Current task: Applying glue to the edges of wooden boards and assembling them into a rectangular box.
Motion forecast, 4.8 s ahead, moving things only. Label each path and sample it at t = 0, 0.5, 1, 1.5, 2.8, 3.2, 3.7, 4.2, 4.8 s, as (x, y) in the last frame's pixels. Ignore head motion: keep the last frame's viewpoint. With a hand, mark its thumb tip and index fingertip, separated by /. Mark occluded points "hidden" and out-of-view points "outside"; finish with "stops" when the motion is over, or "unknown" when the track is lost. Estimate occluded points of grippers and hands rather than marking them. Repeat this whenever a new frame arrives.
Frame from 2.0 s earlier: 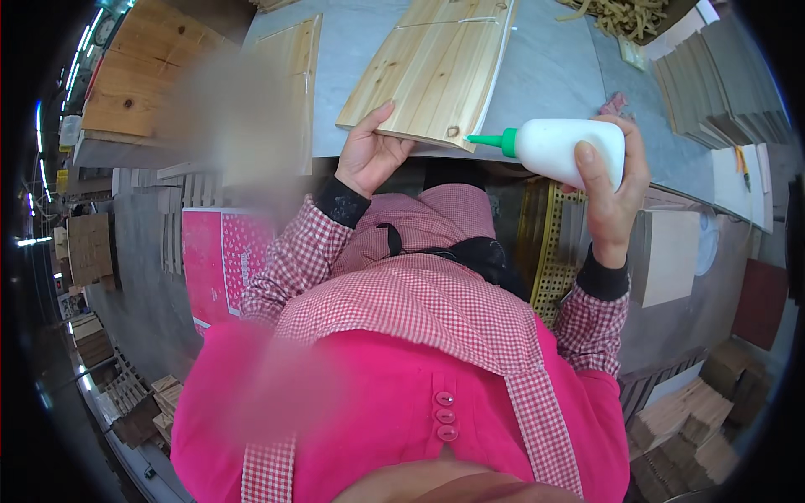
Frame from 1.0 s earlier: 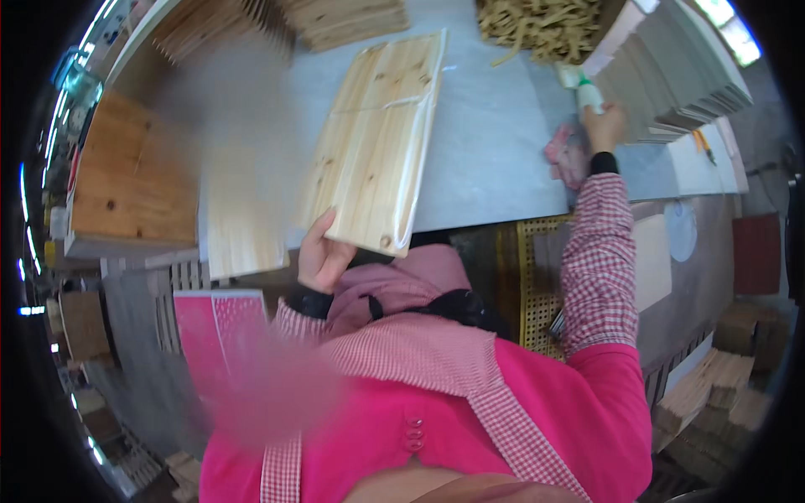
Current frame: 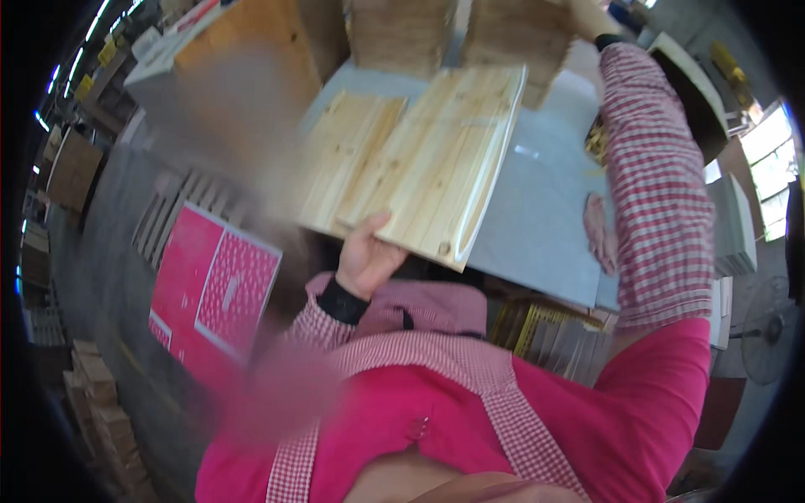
grooved pine board: (440, 161) (380, 168) (376, 152) (440, 143) (476, 150) (453, 136) (445, 129) (445, 124) (452, 126)
grooved pine board: (575, 54) (579, 140) (495, 190) (494, 192) (496, 203) stops
thin square plywood panel: (638, 370) (638, 370) (638, 370) (638, 370) (643, 353) (640, 346) (585, 118) (541, 78) (536, 84)
left hand: (383, 215)/(399, 195) (336, 209)/(351, 186) (357, 192)/(353, 164) (419, 191)/(415, 178) (424, 199)/(410, 168) (422, 208)/(412, 179) (424, 210)/(420, 194) (413, 218)/(410, 203) (419, 232)/(415, 214)
right hand: (573, 8)/outside (617, 216)/(613, 179) (484, 259)/(487, 228) (468, 265)/(476, 232) (600, 363)/(624, 357) (616, 373)/(626, 365) (616, 149)/(616, 142) (544, 90)/(546, 88) (520, 89)/(534, 84)

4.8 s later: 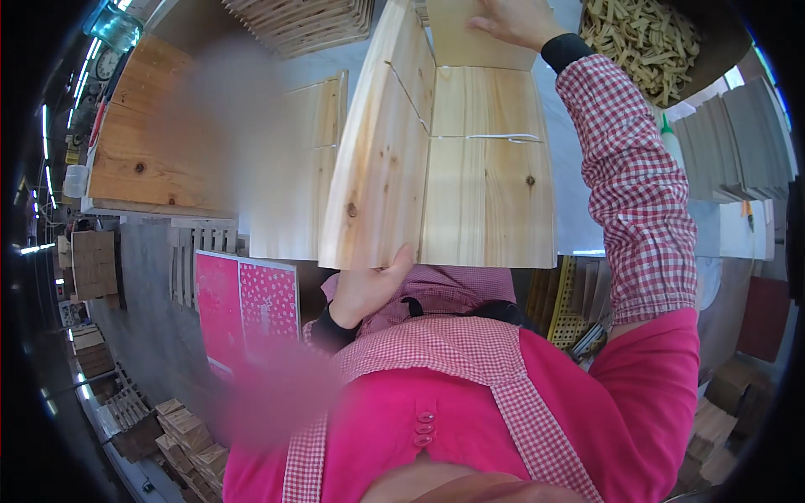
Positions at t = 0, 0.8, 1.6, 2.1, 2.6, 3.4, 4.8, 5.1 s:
grooved pine board: (380, 145) (408, 131) (396, 172) (396, 172) (396, 172) (396, 172) (401, 181) (400, 182)
thin square plywood panel: hidden hidden hidden hidden (589, 199) (493, 103) (486, 99) (485, 103)
left hand: (403, 250)/(394, 227) (412, 238)/(399, 209) (471, 301)/(480, 274) (657, 178)/(665, 184) (561, 265)/(565, 251) (339, 247)/(356, 231) (411, 122)/(413, 93) (410, 122)/(411, 91)

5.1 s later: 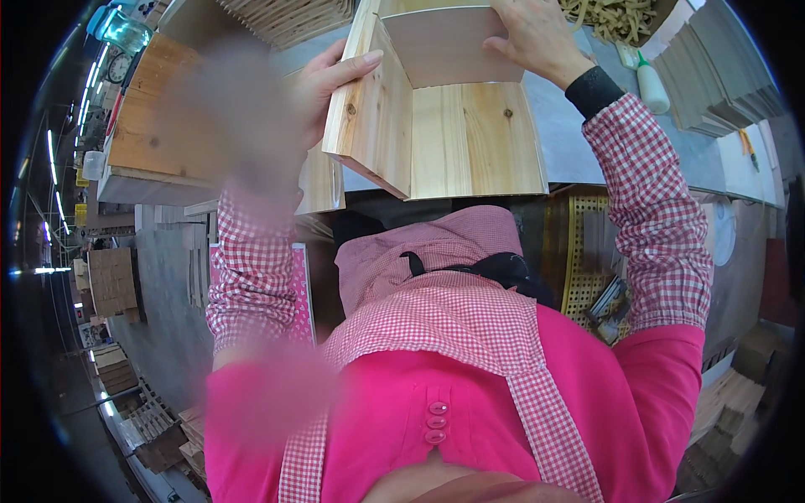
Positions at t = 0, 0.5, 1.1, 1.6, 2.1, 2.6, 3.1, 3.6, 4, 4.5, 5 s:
grooved pine board: (372, 101) (370, 97) (368, 87) (384, 89) (384, 89) (384, 89) (353, 99) (331, 114) (333, 112) (352, 105) (361, 109)
grooved pine board: outside outside outside outside outside outside (595, 92) (567, 84) (562, 80) (562, 87) (557, 80)
thin square plywood panel: (453, 48) (454, 41) (452, 47) (463, 62) (459, 41) stops
left hand: (376, 54)/(382, 41) (380, 58)/(381, 43) (386, 66)/(388, 42) (340, 17)/(360, 21) outside (478, 22)/(517, 29) outside outside outside outside outside
right hand: (492, 39)/(503, 10) (469, 21)/outside (451, 28)/(472, 5) (471, 50)/(492, 26) (429, 16)/outside (629, 31)/(655, 20) (608, 162)/(624, 140) (584, 148)/(590, 158) (578, 160)/(584, 148) (564, 172)/(571, 163) (556, 169)/(563, 156)

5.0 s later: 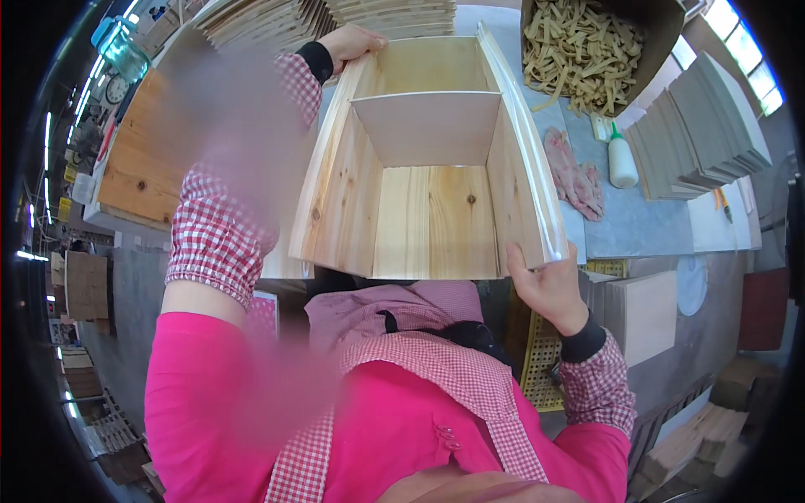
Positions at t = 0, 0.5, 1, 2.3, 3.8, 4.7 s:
grooved pine board: (340, 176) (351, 177) (356, 182) (374, 171) (341, 251) (341, 251)
grooved pine board: (522, 163) (529, 167) (532, 166) (539, 166) (512, 240) (512, 240)
grooved pine board: (284, 251) (284, 251) (284, 251) hidden (223, 126) (404, 120)
left hand: (387, 43)/(389, 45) (407, 94)/(399, 93) (408, 93)/(394, 101) (371, 44)/(407, 55) (253, 221)/(227, 187) (354, 228)/(334, 165)
right hand: (511, 253)/(518, 240) (506, 245)/(522, 265) (511, 253)/(514, 231) (530, 77)/(503, 93) (429, 337)/(368, 316) (532, 186)/(483, 147)

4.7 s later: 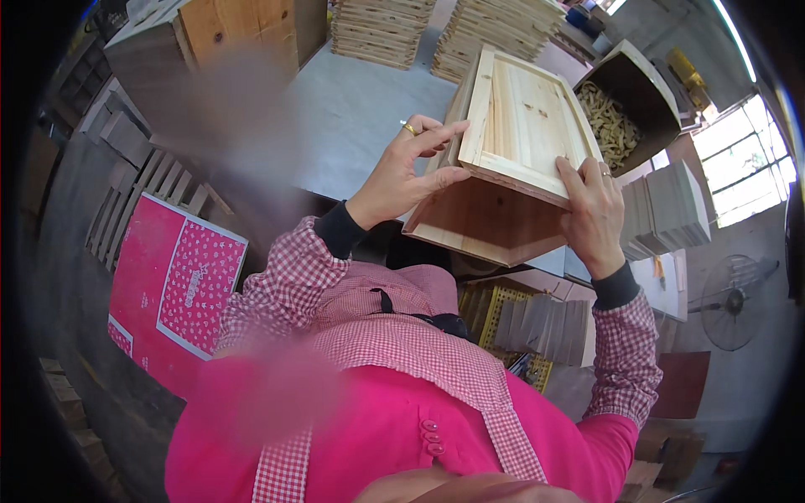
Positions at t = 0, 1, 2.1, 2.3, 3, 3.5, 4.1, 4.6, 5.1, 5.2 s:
grooved pine board: (531, 126) (539, 152) (519, 141) stops
large tan rubber band: hidden hidden hidden hidden (506, 264) (507, 153) (500, 271) (490, 223) (476, 168) (489, 140)
left hand: (461, 180)/(466, 127) (431, 156)/(440, 128) (344, 183)/(345, 168) (347, 166)/(347, 145) (488, 272)/(484, 271) (400, 152)/(382, 146) (361, 239)/(380, 220) (374, 232)/(389, 217) (569, 236)/(580, 227) (574, 240)/(582, 231)
right hand: (579, 200)/(566, 165) (577, 228)/(597, 202) (548, 167)/(553, 168) (584, 154)/(587, 160) (513, 253)/(512, 249) (624, 235)/(616, 236) (527, 271)/(531, 275) (548, 250)/(553, 242) (574, 203)/(573, 203) (580, 154)/(579, 155)

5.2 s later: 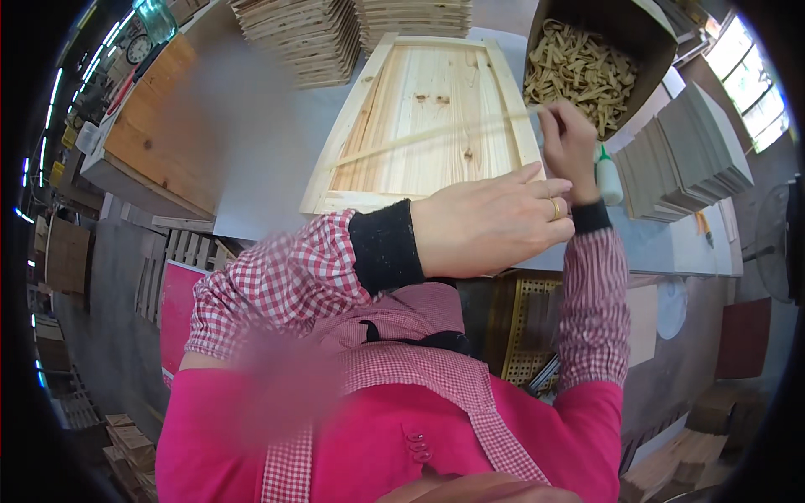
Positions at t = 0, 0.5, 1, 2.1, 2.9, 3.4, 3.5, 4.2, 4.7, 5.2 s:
large tan rubber band: (434, 135) (442, 142) (379, 149) (452, 105) (452, 105) (452, 105) (452, 105) hidden hidden hidden
large tan rubber band: hidden hidden hidden (544, 113) (571, 125) (391, 306) (376, 313) (419, 270) hidden hidden
left hand: (535, 245)/(544, 231) (537, 246)/(549, 232) (350, 229)/(332, 188) (302, 231)/(300, 192) (315, 210)/(313, 165) (371, 312)/(362, 290) (341, 326)/(326, 309) (322, 273)/(336, 253) (324, 250)/(325, 223) (404, 105)/(396, 115)
right hand: (548, 116)/(547, 116) (542, 153)/(537, 143) (389, 142)/(393, 129) (542, 115)/(549, 114) (593, 94)/(593, 104) (432, 319)/(442, 309) (448, 332)/(466, 323) (519, 272)/(527, 278) (559, 260)/(563, 240) (532, 112)/(533, 118)

